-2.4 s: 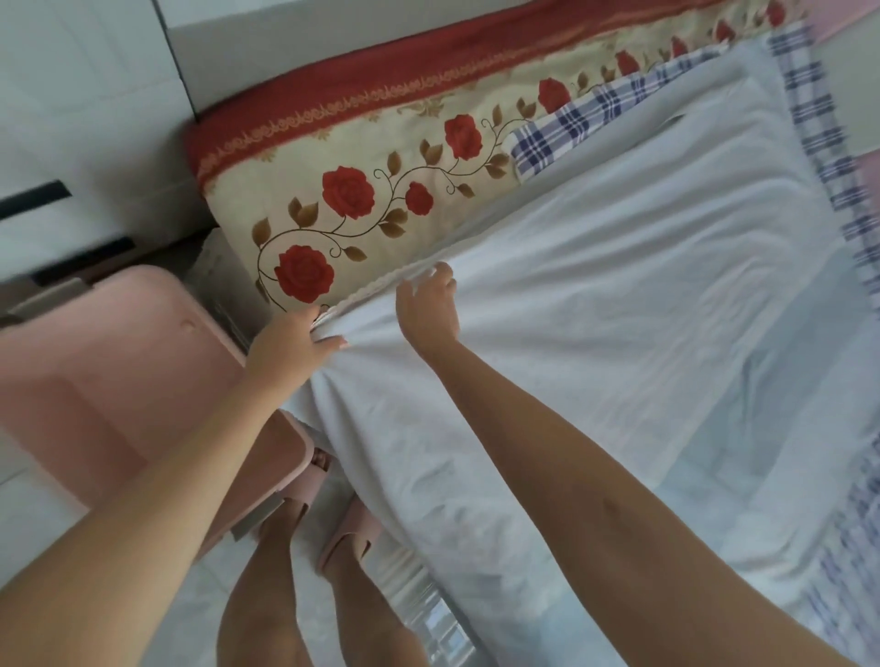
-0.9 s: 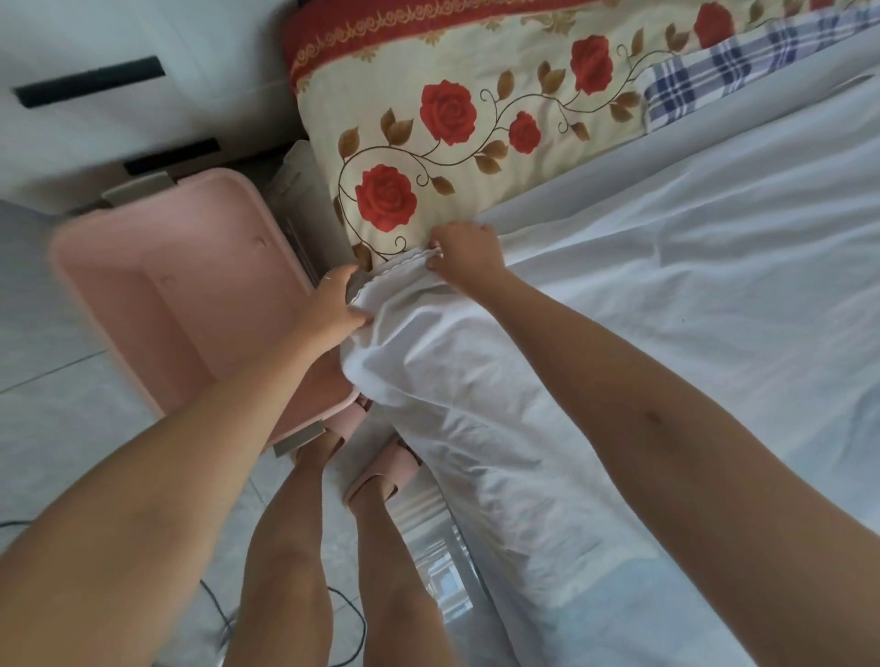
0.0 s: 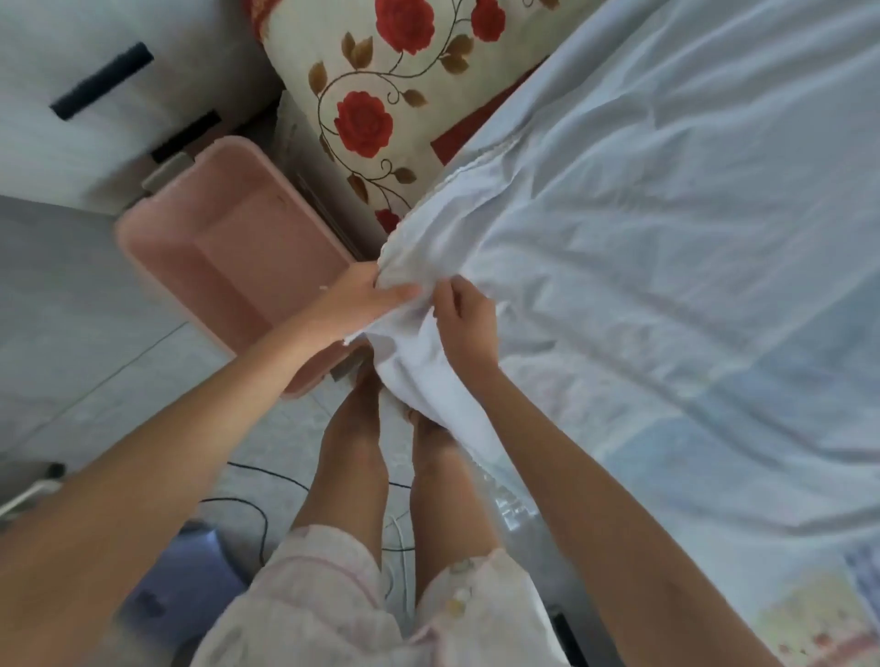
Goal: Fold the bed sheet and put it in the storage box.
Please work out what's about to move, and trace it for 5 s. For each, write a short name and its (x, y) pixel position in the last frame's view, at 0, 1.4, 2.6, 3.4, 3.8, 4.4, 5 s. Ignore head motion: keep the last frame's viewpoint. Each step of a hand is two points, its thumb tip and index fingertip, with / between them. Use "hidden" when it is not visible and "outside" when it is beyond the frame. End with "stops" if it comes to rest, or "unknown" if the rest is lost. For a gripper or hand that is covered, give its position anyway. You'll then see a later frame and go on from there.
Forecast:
light blue striped bed sheet: (701, 261) outside outside outside outside hidden outside
left hand: (427, 283)/(414, 291) outside outside unknown
right hand: (445, 285)/(438, 315) (725, 494)/(709, 470) outside unknown

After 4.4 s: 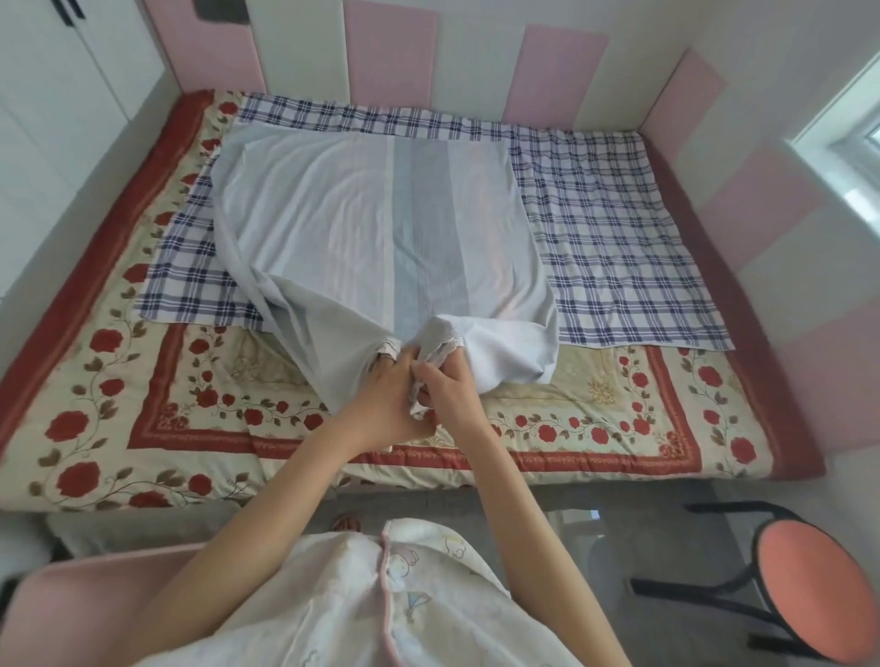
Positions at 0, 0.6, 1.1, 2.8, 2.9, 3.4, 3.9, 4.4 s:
light blue striped bed sheet: (392, 254) (410, 248) (396, 260) (376, 312) (377, 233) outside outside (380, 189)
left hand: (432, 417)/(424, 360) (378, 300)/(394, 303) (312, 310)/(328, 307) unknown
right hand: (418, 370)/(424, 373) (452, 400)/(479, 386) (583, 423)/(576, 413) (507, 470)/(511, 480) (505, 330)/(500, 331) outside outside (663, 185)/(637, 201)

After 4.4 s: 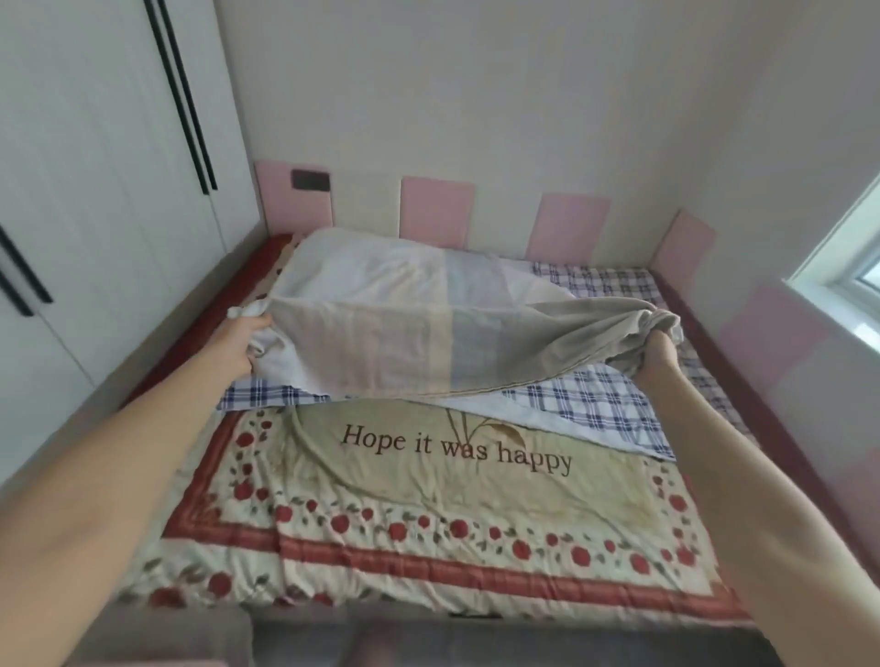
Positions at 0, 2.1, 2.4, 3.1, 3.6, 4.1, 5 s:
light blue striped bed sheet: (433, 316) hidden (425, 258) (456, 238) (410, 356) (402, 397) (327, 403)

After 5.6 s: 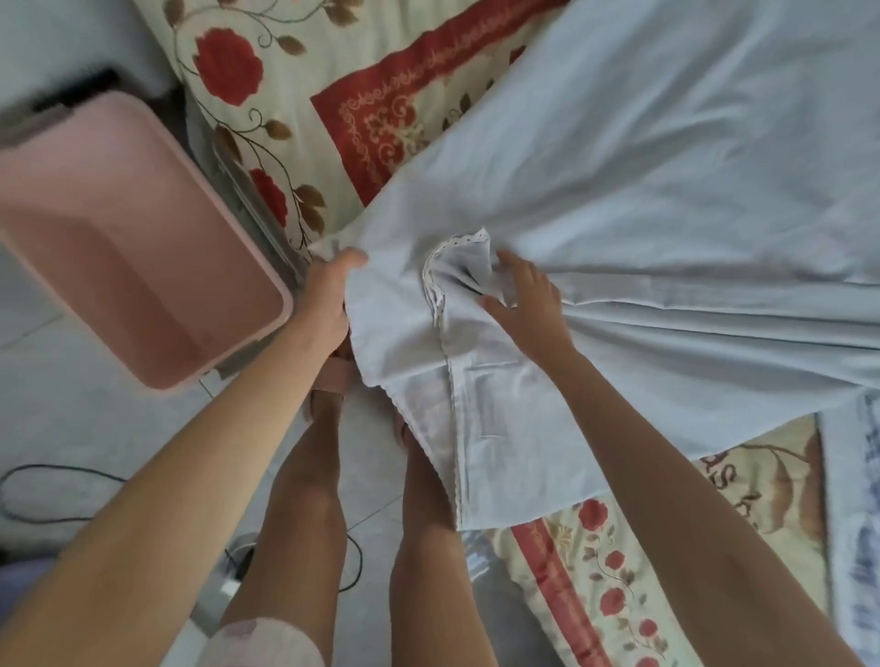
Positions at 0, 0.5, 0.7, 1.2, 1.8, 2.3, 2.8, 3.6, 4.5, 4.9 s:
light blue striped bed sheet: (660, 234) (638, 205) (620, 185) (601, 163) (573, 164) (586, 157) (657, 117) (620, 106) (595, 170) (615, 191)
left hand: (370, 259)/(372, 241) (325, 271)/(297, 243) (316, 231)/(326, 203) (314, 257)/(308, 214) (329, 273)/(350, 251) (349, 309)/(355, 260) (378, 141)/(360, 150) (347, 120)/(334, 144) (382, 281)/(364, 291) (357, 299)/(354, 309)
right hand: (481, 296)/(498, 262) (512, 253)/(492, 250) (503, 236)/(483, 237) (386, 122)/(363, 89) (390, 145)/(381, 119) (407, 138)/(391, 126) (445, 140)/(443, 145) (343, 98)/(348, 101) (479, 263)/(480, 220) (512, 222)/(510, 224)

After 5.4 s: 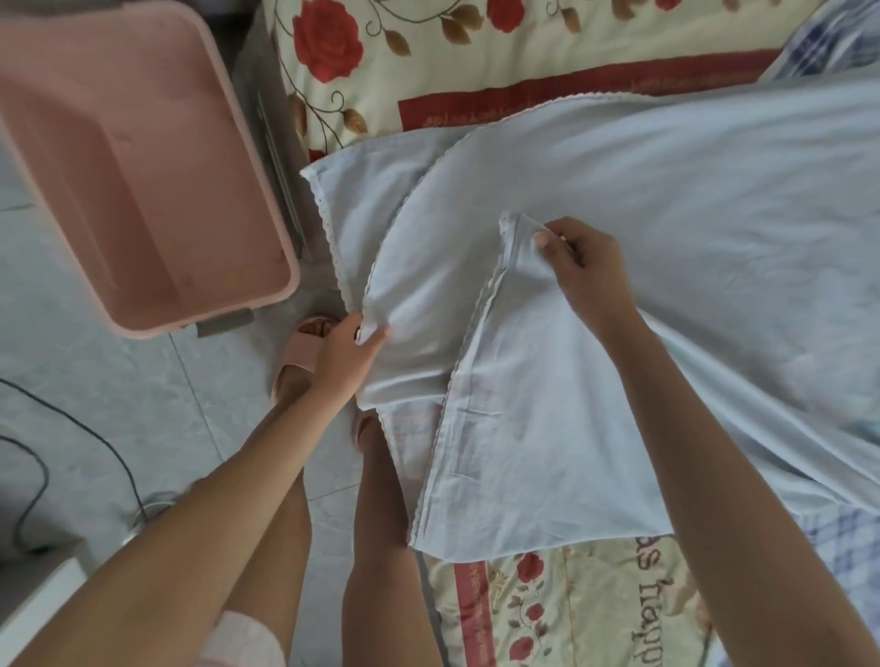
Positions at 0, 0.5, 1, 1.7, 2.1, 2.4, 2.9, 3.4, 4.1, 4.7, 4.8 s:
light blue striped bed sheet: (660, 296) (630, 248) (575, 259) (569, 262) (557, 248) (540, 255) (538, 259) (577, 295) (669, 396) outside outside
left hand: (387, 320)/(378, 326) (365, 295)/(353, 269) (358, 312)/(342, 268) (379, 326)/(398, 299) (302, 207)/(301, 213) (313, 186)/(316, 181) (310, 171)/(325, 179) (334, 182)/(340, 164) (574, 254)/(566, 283) unknown
right hand: (541, 234)/(539, 254) (380, 161)/(390, 177) (367, 156)/(365, 166) (364, 163)/(363, 173) (348, 149)/(345, 158) (325, 158)/(316, 166) (318, 155)/(323, 159) (391, 294)/(443, 277) (445, 480)/(479, 460) outside outside

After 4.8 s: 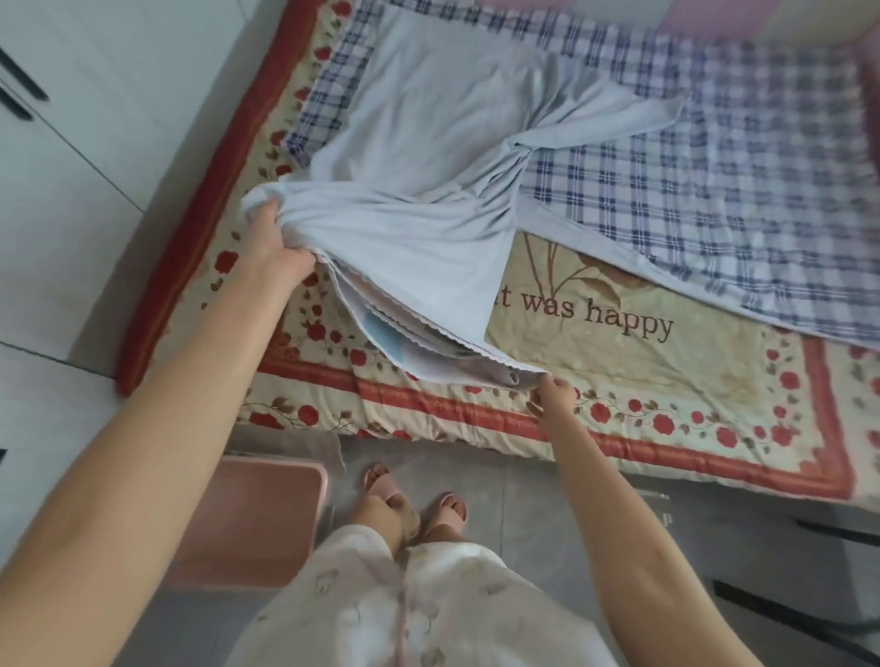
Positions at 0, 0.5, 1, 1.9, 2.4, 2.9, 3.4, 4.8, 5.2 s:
light blue striped bed sheet: (433, 179) (452, 152) (426, 139) (376, 96) (413, 106) (433, 115) (452, 114) (455, 134) (461, 139)
left hand: (289, 194)/(311, 199) (363, 198)/(332, 174) (332, 148)/(334, 146) (313, 136)/(305, 131) (350, 111)/(348, 110) (360, 110)/(355, 112) (377, 103)/(373, 102) (358, 100)/(352, 94) (356, 93)/(345, 87)
right hand: (542, 384)/(540, 384) (389, 354)/(411, 335) (428, 316)/(430, 316) (392, 231)/(388, 255) (445, 235)/(446, 229) (463, 265)/(462, 261) (401, 233)/(433, 245) (456, 305)/(490, 290) (378, 340)/(411, 342)

